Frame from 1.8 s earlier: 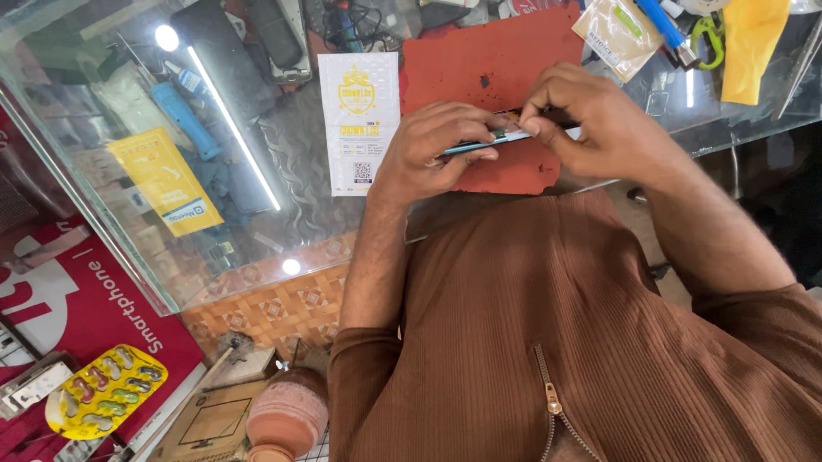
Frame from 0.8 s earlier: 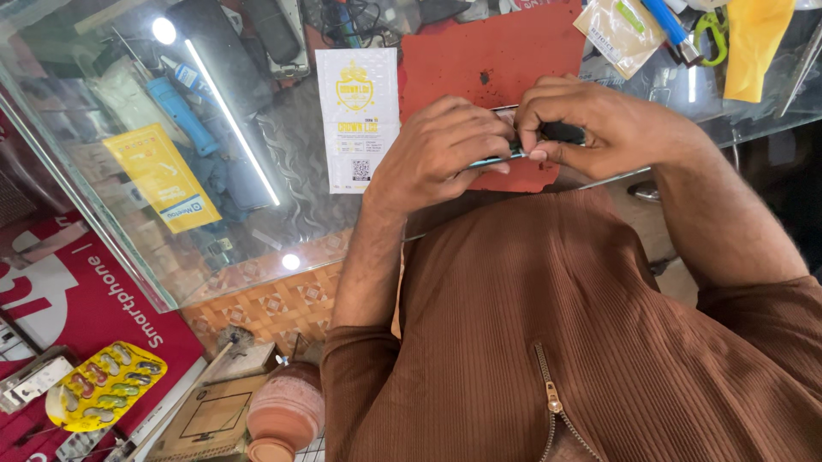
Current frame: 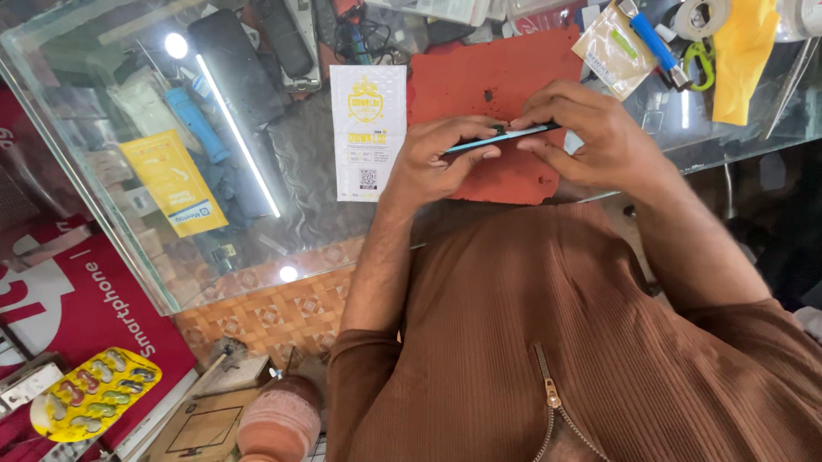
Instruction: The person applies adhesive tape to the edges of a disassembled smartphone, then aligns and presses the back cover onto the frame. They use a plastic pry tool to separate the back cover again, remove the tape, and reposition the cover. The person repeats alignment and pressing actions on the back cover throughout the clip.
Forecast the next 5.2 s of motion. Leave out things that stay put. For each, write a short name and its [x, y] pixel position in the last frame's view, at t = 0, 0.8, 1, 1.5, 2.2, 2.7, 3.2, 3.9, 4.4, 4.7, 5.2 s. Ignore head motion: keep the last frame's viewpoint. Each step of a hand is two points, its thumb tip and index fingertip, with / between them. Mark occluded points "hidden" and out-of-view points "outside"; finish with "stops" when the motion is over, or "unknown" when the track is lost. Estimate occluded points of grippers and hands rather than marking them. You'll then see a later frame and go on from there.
teal smartphone with exposed battery: [501, 136] [500, 120] [502, 117] [511, 134] [516, 143] [517, 141] stops
small white tape strip: [514, 133] [512, 117] [512, 114] [520, 132] hidden hidden hidden hidden hidden hidden hidden
left hand: [494, 151]/[492, 132] [487, 131]/[483, 115] [485, 129]/[479, 109] [487, 147]/[486, 131] [491, 164]/[502, 157] [495, 160]/[503, 154] [483, 155]/[503, 144] [494, 157]/[510, 150] [481, 155]/[503, 143] [492, 157]/[507, 150] [499, 156]/[511, 149]
right hand: [531, 150]/[520, 127] [547, 113]/[543, 103] [542, 110]/[532, 103] [540, 140]/[530, 121] [531, 175]/[533, 152] [531, 162]/[532, 147] [545, 149]/[536, 145] [537, 157]/[535, 147] [535, 145]/[537, 137] [541, 153]/[540, 143] [538, 159]/[546, 142]

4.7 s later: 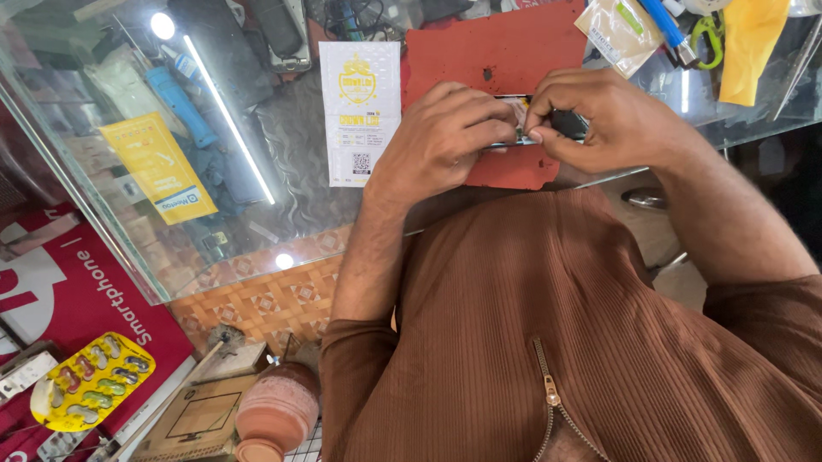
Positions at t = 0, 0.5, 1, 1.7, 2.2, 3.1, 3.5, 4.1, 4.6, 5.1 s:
teal smartphone with exposed battery: [518, 122] [517, 120] [518, 119] [520, 122] [524, 118] [529, 97] [497, 118] [496, 119] [497, 116] [490, 138]
small white tape strip: hidden hidden hidden hidden hidden hidden [538, 102] [535, 98] [532, 106] [528, 135]
left hand: [489, 141]/[504, 133] [496, 140]/[508, 133] [487, 139]/[504, 129] [495, 140]/[509, 133] [498, 151]/[503, 141] [499, 157]/[445, 61] [507, 137]/[480, 95] [511, 137]/[481, 98] [509, 144]/[478, 104] [502, 133]/[479, 79]
right hand: [540, 137]/[539, 126] [536, 144]/[545, 125] [536, 138]/[542, 122] [533, 144]/[544, 125] [596, 94]/[603, 86] [564, 82]/[557, 54] [541, 105]/[549, 84] [542, 89]/[547, 80] [535, 101]/[552, 87] [538, 130]/[542, 126]

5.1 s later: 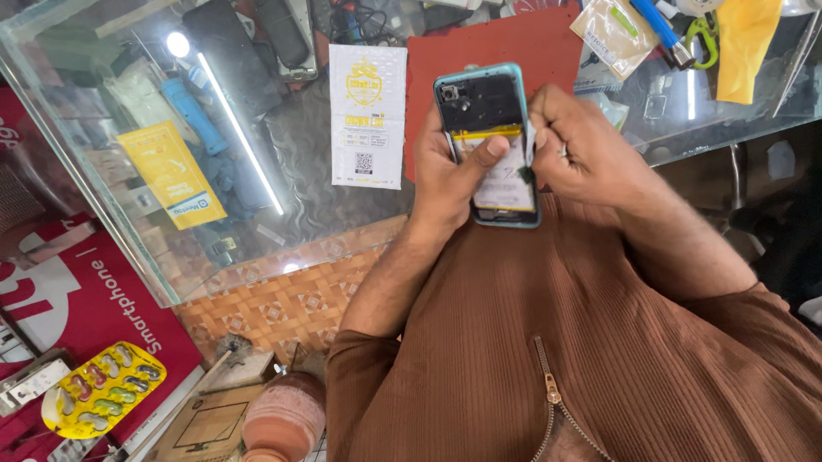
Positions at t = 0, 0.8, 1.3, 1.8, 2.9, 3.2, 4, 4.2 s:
teal smartphone with exposed battery: [492, 144] [483, 165] [479, 166] [475, 161] [484, 180] [482, 173] [485, 142] [488, 123]
small white tape strip: [529, 141] [513, 173] [508, 172] [506, 171] [593, 45] hidden hidden hidden
left hand: [504, 138]/[480, 87] [492, 141]/[478, 112] [478, 138]/[471, 115] [468, 128]/[460, 116] [485, 139]/[541, 117] [486, 130]/[535, 103] [431, 86]/[485, 82] [466, 138]/[468, 87]
right hand: [540, 136]/[543, 132] [519, 152]/[525, 155] [522, 161]/[530, 162] [522, 161]/[540, 165] [586, 69]/[588, 59] [595, 58]/[594, 52] [520, 136]/[519, 118] [520, 125]/[522, 106]

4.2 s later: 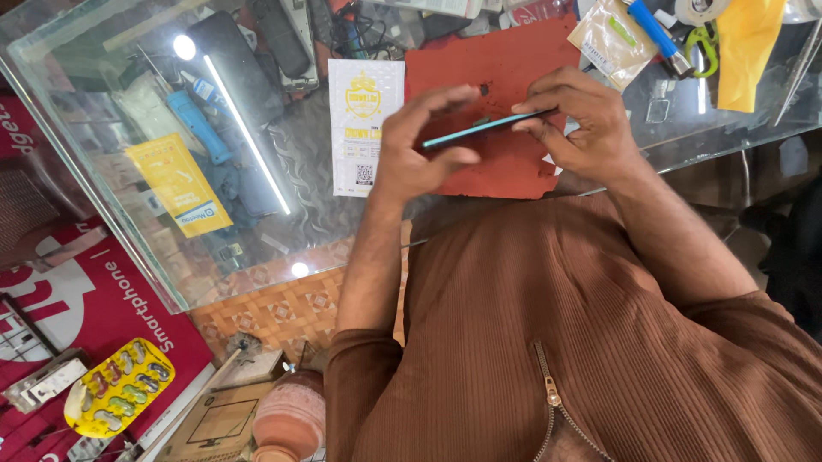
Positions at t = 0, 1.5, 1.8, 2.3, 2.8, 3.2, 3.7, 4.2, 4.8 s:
teal smartphone with exposed battery: [488, 127] [489, 126] [493, 123] [497, 125] [489, 125] [492, 132] [486, 142] [478, 156] [506, 162]
left hand: [466, 143]/[467, 92] [470, 138]/[470, 122] [483, 137]/[481, 117] [480, 134]/[489, 123] [469, 142]/[460, 109] [448, 156]/[450, 132] [448, 157]/[458, 135] [473, 171]/[466, 142] [508, 182]/[501, 156]
right hand: [521, 128]/[522, 109] [515, 126]/[517, 111] [516, 124]/[516, 111] [516, 129]/[517, 120] [517, 135]/[516, 101] [526, 131]/[529, 113] [530, 131]/[542, 133] [510, 140]/[511, 130] [514, 180]/[523, 155]

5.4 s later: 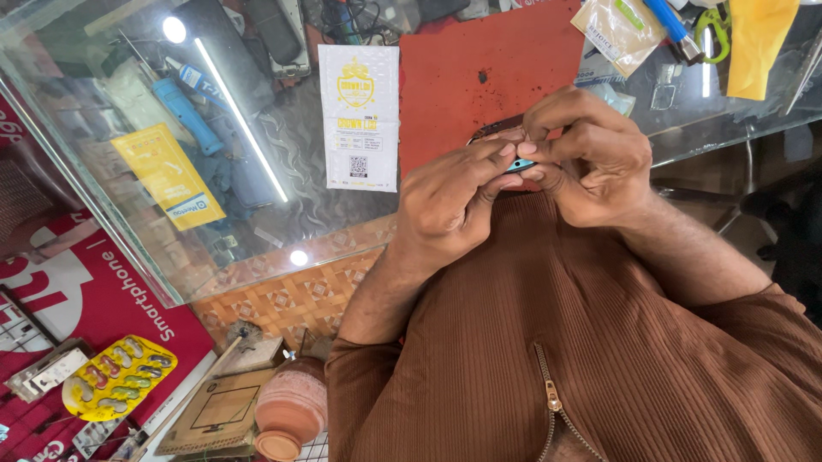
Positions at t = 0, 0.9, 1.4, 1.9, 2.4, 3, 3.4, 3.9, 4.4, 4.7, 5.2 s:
teal smartphone with exposed battery: [511, 154] [521, 148] [520, 145] [514, 124] [466, 91] [458, 93] [463, 95] [483, 107] [493, 106] [500, 110] [480, 119]
left hand: [511, 171]/[508, 149] [515, 163]/[509, 151] [524, 165]/[513, 138] [412, 158]/[471, 167] [462, 130]/[486, 88] [446, 123]/[482, 73] [443, 110]/[485, 80] [445, 102]/[507, 89] [439, 113]/[514, 89] [440, 130]/[531, 99] [435, 169]/[510, 95]
right hand: [517, 173]/[532, 153] [525, 167]/[539, 146] [529, 161]/[539, 141] [544, 144]/[559, 131] [541, 182]/[545, 148] [550, 149]/[532, 138] [542, 147]/[524, 123] [547, 145]/[537, 115] [563, 147]/[562, 118] [570, 188]/[573, 155] [569, 198]/[580, 160]

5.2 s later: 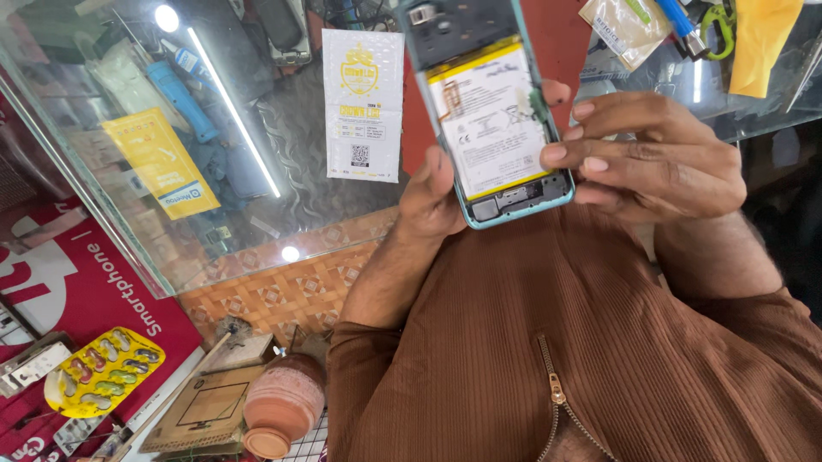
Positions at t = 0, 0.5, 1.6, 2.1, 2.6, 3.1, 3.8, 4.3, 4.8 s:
teal smartphone with exposed battery: [485, 109] [445, 141] [473, 121] [484, 128] [483, 133] [444, 118] [463, 117] [462, 115] [452, 118]
left hand: [439, 159]/[516, 86] [499, 241]/[501, 94] [414, 187]/[514, 120] [408, 202]/[512, 112] [409, 217]/[512, 113] [495, 196]/[463, 71] [443, 165]/[464, 156] [519, 165]/[500, 100] [498, 164]/[493, 102]
right hand: [573, 192]/[586, 153] [519, 245]/[587, 131] [552, 186]/[554, 162] [559, 212]/[561, 170] [562, 234]/[562, 190] [505, 186]/[521, 96] [516, 154]/[518, 74] [512, 155]/[517, 67] [505, 159]/[506, 77]

